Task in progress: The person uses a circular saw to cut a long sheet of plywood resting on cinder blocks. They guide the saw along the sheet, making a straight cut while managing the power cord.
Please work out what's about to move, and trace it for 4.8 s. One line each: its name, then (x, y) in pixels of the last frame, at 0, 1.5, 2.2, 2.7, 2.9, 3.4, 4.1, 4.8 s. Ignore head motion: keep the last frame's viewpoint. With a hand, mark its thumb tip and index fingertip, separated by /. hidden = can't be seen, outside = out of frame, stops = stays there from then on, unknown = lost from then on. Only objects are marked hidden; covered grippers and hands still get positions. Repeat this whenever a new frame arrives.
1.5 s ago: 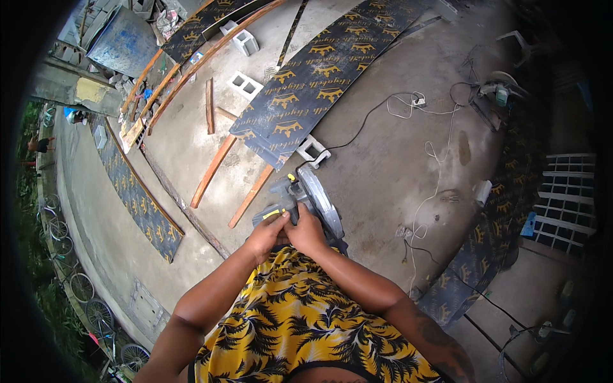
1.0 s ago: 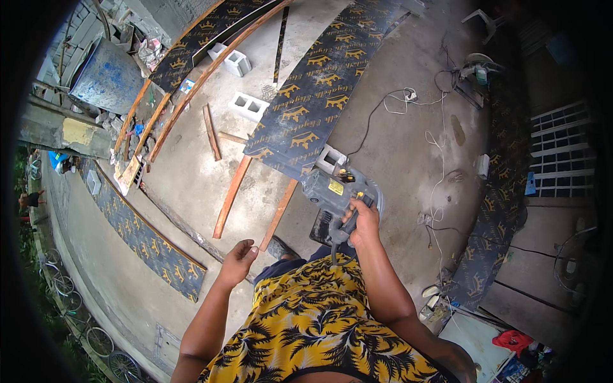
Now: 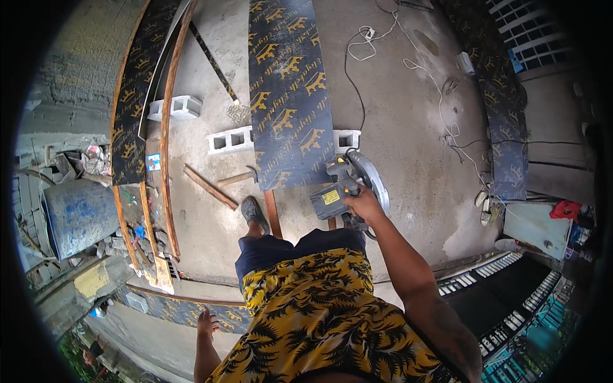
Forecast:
grey circular saw: (351, 190) (324, 189) (310, 155) (310, 156) (306, 157) (306, 157) (306, 157) (296, 160)
black power cord: (360, 98) (310, 108) (292, 119) (284, 119) (287, 123) (330, 155) (304, 138) (402, 258)
left hand: (204, 306)/(210, 311) (319, 109)/(319, 115) (286, 136)/(287, 136) (284, 135)/(284, 135) (287, 140)/(287, 139) (297, 198)/(299, 193) (325, 116)/(320, 126) (280, 158)/(266, 154)
right hand: (343, 200)/(344, 192) (293, 206)/(303, 197) (280, 167)/(288, 159) (277, 175)/(293, 164) (260, 200)/(266, 192) (322, 160)/(319, 156) (298, 176)/(297, 169) (399, 273)/(400, 272)

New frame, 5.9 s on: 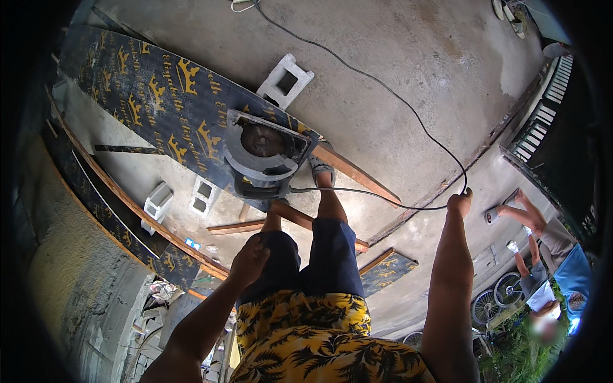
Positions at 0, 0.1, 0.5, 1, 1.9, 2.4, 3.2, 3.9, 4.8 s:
grey circular saw: (265, 156) (265, 156) (271, 151) (274, 146) (335, 173) stops
black power cord: (452, 155) (439, 146) (409, 94) stops
left hand: (267, 251)/(256, 238) (251, 261)/(239, 251) (263, 285)/(246, 269) (261, 282)/(238, 265) (284, 281)/(258, 268) (285, 281)/(259, 268) (262, 284)/(231, 268) (250, 265)/(226, 249) (264, 267)/(238, 250)
right hand: (461, 193)/(468, 186) (432, 187)/(442, 179) (258, 199)/(261, 179) (256, 192)/(261, 177) (323, 209)/(333, 197) (318, 206)/(330, 196) (322, 207)/(334, 199) (321, 205)/(332, 196) (310, 208)/(323, 201)

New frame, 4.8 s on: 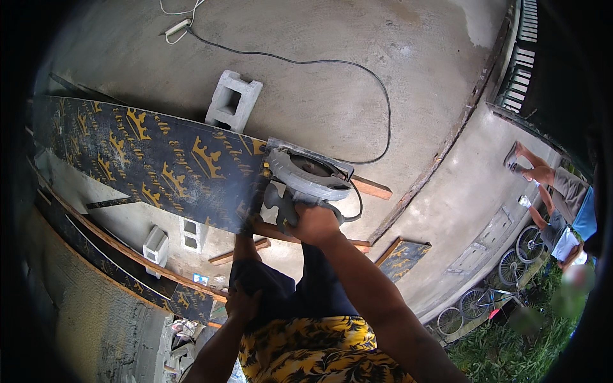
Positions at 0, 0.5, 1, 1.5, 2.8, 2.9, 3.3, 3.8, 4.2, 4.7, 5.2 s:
left hand: (261, 294)/(234, 281) (265, 293)/(237, 282) (262, 294)/(236, 283) (262, 294)/(236, 283) (261, 296)/(236, 284) (261, 296)/(236, 284) (266, 254)/(247, 235) (277, 202)/(284, 211) (287, 200)/(287, 213) (290, 199)/(290, 209) (294, 198)/(291, 210)
right hand: (287, 227)/(301, 215) (290, 226)/(304, 212) (295, 223)/(307, 211) (296, 222)/(307, 210) (293, 220)/(301, 206) (293, 220)/(302, 206) (290, 221)/(302, 209) (282, 234)/(291, 211) (290, 224)/(296, 211) (297, 227)/(298, 209) (297, 218)/(298, 209)

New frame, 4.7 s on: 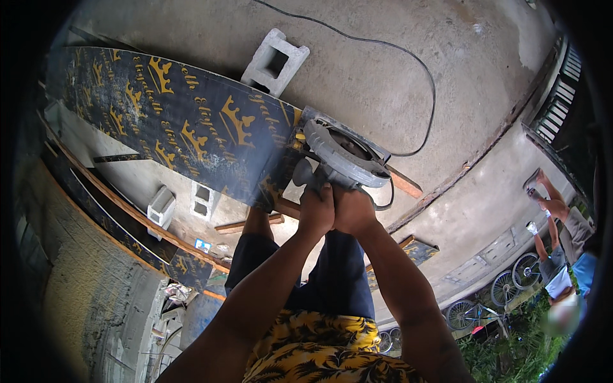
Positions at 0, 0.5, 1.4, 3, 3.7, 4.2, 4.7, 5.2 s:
grey circular saw: (339, 158) (337, 159) (331, 151) (324, 147) (318, 151) (313, 146) stops
left hand: (326, 183)/(321, 192) (330, 182)/(322, 193) (327, 177)/(318, 186) (319, 172)/(314, 184) (311, 171)/(308, 182) (304, 165)/(304, 176) (303, 165)/(301, 174) (298, 165)/(299, 176)
right hand: (327, 214)/(331, 194) (329, 205)/(331, 195) (323, 199)/(328, 190) (317, 196)/(319, 185) (306, 197)/(311, 187) (301, 192)/(308, 182) stops

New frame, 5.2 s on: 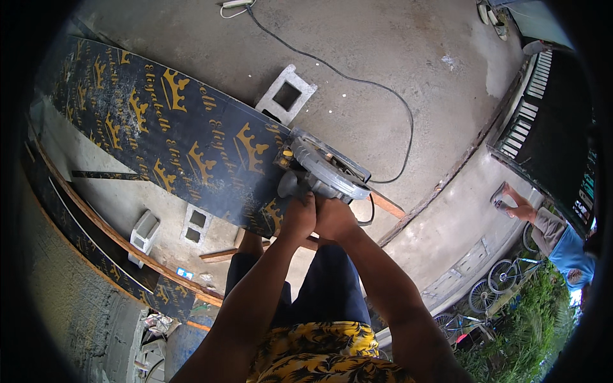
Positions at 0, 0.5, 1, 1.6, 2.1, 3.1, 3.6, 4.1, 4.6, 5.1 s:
grey circular saw: (321, 172) (323, 175) (320, 173) (320, 170) (319, 170) (317, 168) (313, 165) (315, 166) (312, 165) (307, 162)
left hand: (311, 190)/(307, 200) (304, 192)/(299, 202) (309, 194)/(302, 204) (313, 193)/(305, 203) (315, 195)/(309, 204) (315, 191)/(306, 203) (313, 189)/(303, 200) (309, 189)/(302, 200) (307, 188)/(301, 199) (299, 185)/(294, 193)
right hand: (309, 215)/(315, 204) (306, 216)/(310, 208) (309, 216)/(312, 206) (311, 215)/(315, 205) (313, 215)/(317, 205) (311, 212)/(314, 203) (308, 210)/(311, 201) (308, 211)/(309, 201) (304, 210)/(307, 199) (299, 207)/(301, 195)

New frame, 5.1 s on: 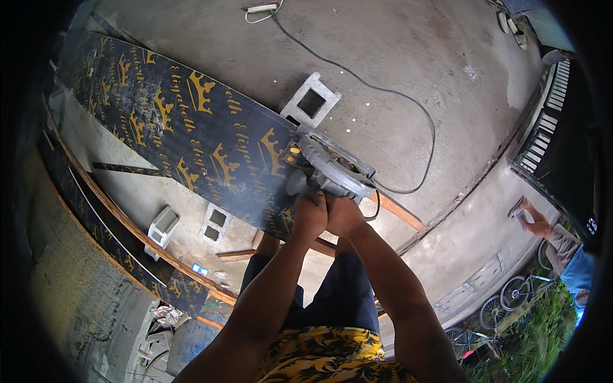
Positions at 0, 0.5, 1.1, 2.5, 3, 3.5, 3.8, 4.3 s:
grey circular saw: (328, 169) (323, 164) (315, 158) (280, 142) (269, 135) (260, 131) (251, 129) (241, 123)
left hand: (319, 190)/(314, 199) (317, 187)/(311, 199) (312, 181)/(304, 192) (286, 157)/(281, 169) (273, 148)/(274, 161) (260, 143)/(264, 157) (252, 136)/(257, 154) (243, 130)/(249, 147)
right hand: (318, 212)/(320, 201) (314, 211)/(319, 201) (306, 204)/(311, 194) (279, 181)/(285, 173) (268, 174)/(274, 165) (258, 168)/(264, 159) (250, 164)/(256, 157) (237, 155)/(247, 150)

